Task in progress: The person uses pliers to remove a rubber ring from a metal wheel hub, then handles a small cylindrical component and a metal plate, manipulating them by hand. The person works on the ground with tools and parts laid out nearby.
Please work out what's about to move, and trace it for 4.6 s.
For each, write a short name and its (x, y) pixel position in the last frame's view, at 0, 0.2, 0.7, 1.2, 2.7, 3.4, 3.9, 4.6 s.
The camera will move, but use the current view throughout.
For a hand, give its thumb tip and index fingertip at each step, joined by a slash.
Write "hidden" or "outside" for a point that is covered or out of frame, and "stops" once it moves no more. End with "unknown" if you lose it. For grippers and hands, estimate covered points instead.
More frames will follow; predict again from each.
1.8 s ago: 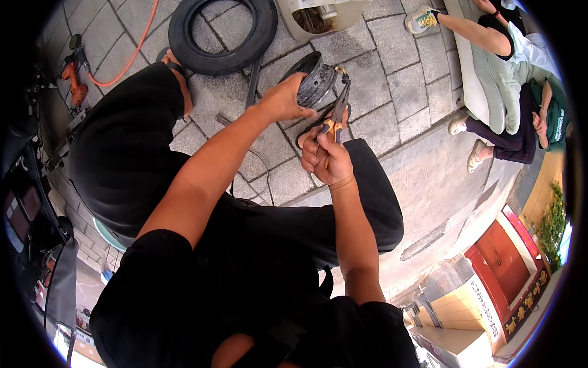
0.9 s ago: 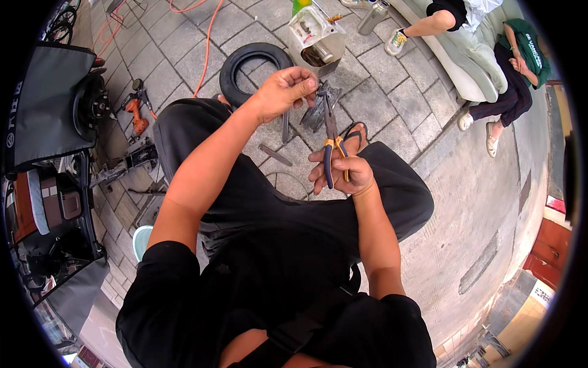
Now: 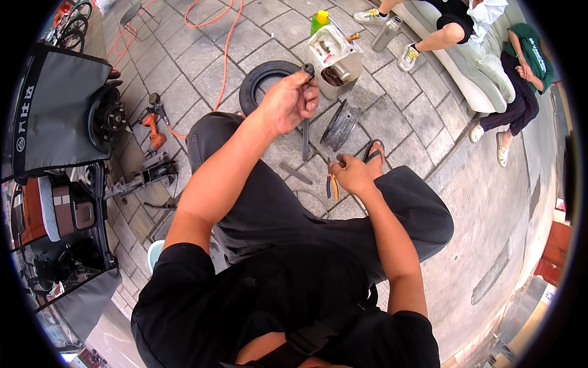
brass valve stem with black rubber base: (307, 72) (321, 73) (344, 77) (353, 58) (351, 71) (350, 78) (347, 83) (351, 77)
left hand: (308, 72)/(313, 84) (323, 78)/(323, 92) (339, 75)/(340, 100) (343, 67)/(346, 69) (345, 72)/(346, 66) (345, 89)/(353, 71) (342, 90)/(345, 74) (343, 87)/(345, 71)
right hand: (334, 164)/(341, 161) (345, 118)/(344, 116) (348, 79)/(345, 84) (361, 60)/(355, 68) (354, 80)/(353, 79) (359, 88)/(362, 79) (358, 87)/(360, 78) (361, 81)/(362, 64)

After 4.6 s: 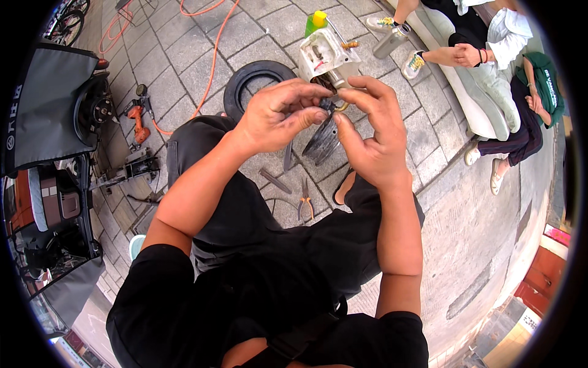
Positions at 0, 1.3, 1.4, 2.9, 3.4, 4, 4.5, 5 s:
brass valve stem with black rubber base: (332, 106) (333, 103) (333, 103) (329, 88) (326, 76) (343, 82) (342, 93) (341, 89)
left hand: (321, 116)/(326, 96) (324, 116)/(328, 103) (325, 116)/(329, 103) (320, 87)/(325, 80) (325, 79)/(327, 67) (338, 84)/(336, 87) (335, 86)/(326, 112) (343, 95)/(326, 108)
right hand: (342, 113)/(345, 94) (341, 107)/(343, 112) (341, 107)/(344, 112) (338, 78)/(337, 94) (342, 73)/(335, 91) (352, 72)/(344, 87) (341, 101)/(346, 97) (341, 87)/(340, 104)

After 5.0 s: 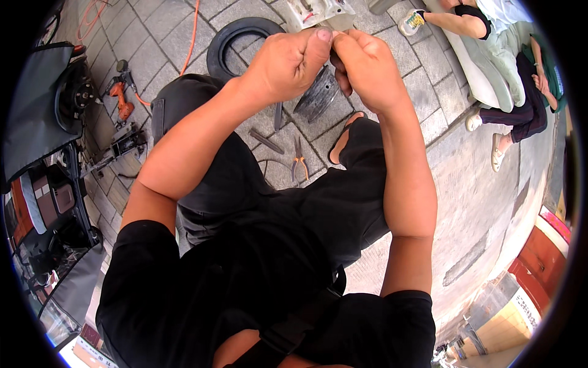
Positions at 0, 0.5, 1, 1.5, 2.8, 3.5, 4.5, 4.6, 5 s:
brass valve stem with black rubber base: (332, 37) (340, 42) (335, 35) (335, 38) (331, 40) (327, 37) (323, 40) (322, 40) (317, 36)
left hand: (334, 42)/(315, 58) (339, 57)/(320, 46) (329, 49)/(324, 28) (323, 37)/(334, 35) (317, 38)/(330, 37) (312, 24)/(319, 54) (312, 31)/(315, 51) (311, 31)/(314, 50) (306, 30)/(314, 47)
right hand: (332, 35)/(332, 55) (347, 28)/(330, 39) (349, 31)/(344, 24) (347, 36)/(340, 27) (350, 30)/(333, 25) (348, 23)/(331, 38) (328, 47)/(322, 36) (327, 47)/(322, 36) (317, 46)/(321, 28)

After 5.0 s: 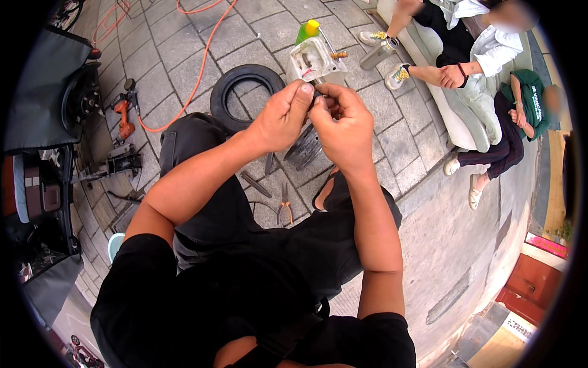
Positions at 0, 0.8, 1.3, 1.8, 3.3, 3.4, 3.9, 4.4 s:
left hand: (310, 90)/(314, 104) (301, 83)/(310, 107) (308, 98)/(314, 98) (306, 97)/(314, 96) (308, 105)/(313, 89) (308, 102)/(313, 84) (304, 104)/(313, 91) (304, 108)/(312, 96)

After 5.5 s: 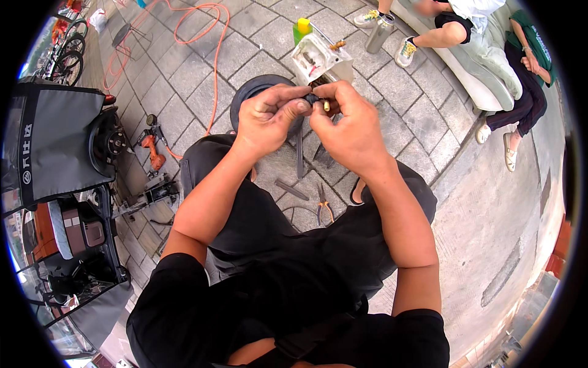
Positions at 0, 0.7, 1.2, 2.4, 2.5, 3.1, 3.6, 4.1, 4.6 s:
brass valve stem with black rubber base: (316, 100) (316, 105) (315, 105) (314, 116) (314, 117) (322, 107) (322, 102) (316, 106) (315, 95)
left hand: (305, 106)/(306, 93) (300, 113)/(312, 102) (307, 112)/(314, 97) (301, 121)/(316, 107) (299, 121)/(316, 108) (310, 116)/(312, 95) (311, 110)/(314, 99) (312, 108)/(313, 104) (312, 101)/(310, 94)
right hand: (318, 108)/(320, 92) (320, 114)/(323, 105) (317, 115)/(323, 106) (319, 122)/(322, 120) (320, 120)/(323, 119) (324, 115)/(326, 98) (326, 113)/(331, 102) (324, 115)/(323, 107) (319, 105)/(321, 95)

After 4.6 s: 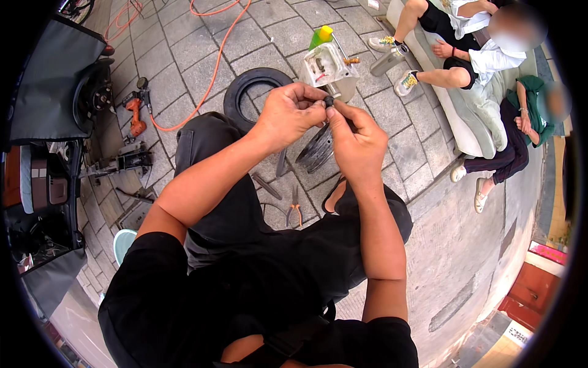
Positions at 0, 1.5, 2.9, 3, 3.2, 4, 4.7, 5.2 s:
brass valve stem with black rubber base: (330, 102) (332, 104) (333, 112) (333, 112) (335, 111) (335, 122) (332, 120) (327, 119)
left hand: (326, 107)/(324, 100) (326, 108)/(324, 97) (326, 114)/(328, 107) (327, 114)/(329, 107) (328, 113)/(328, 108) (325, 118)/(327, 112) (328, 117)/(329, 114) (326, 111)/(327, 107)
right hand: (333, 113)/(336, 104) (338, 110)/(338, 110) (338, 117)/(337, 120) (338, 117)/(337, 120) (339, 115)/(335, 122) (341, 112)/(331, 124) (340, 114)/(333, 131) (333, 127)/(333, 111)

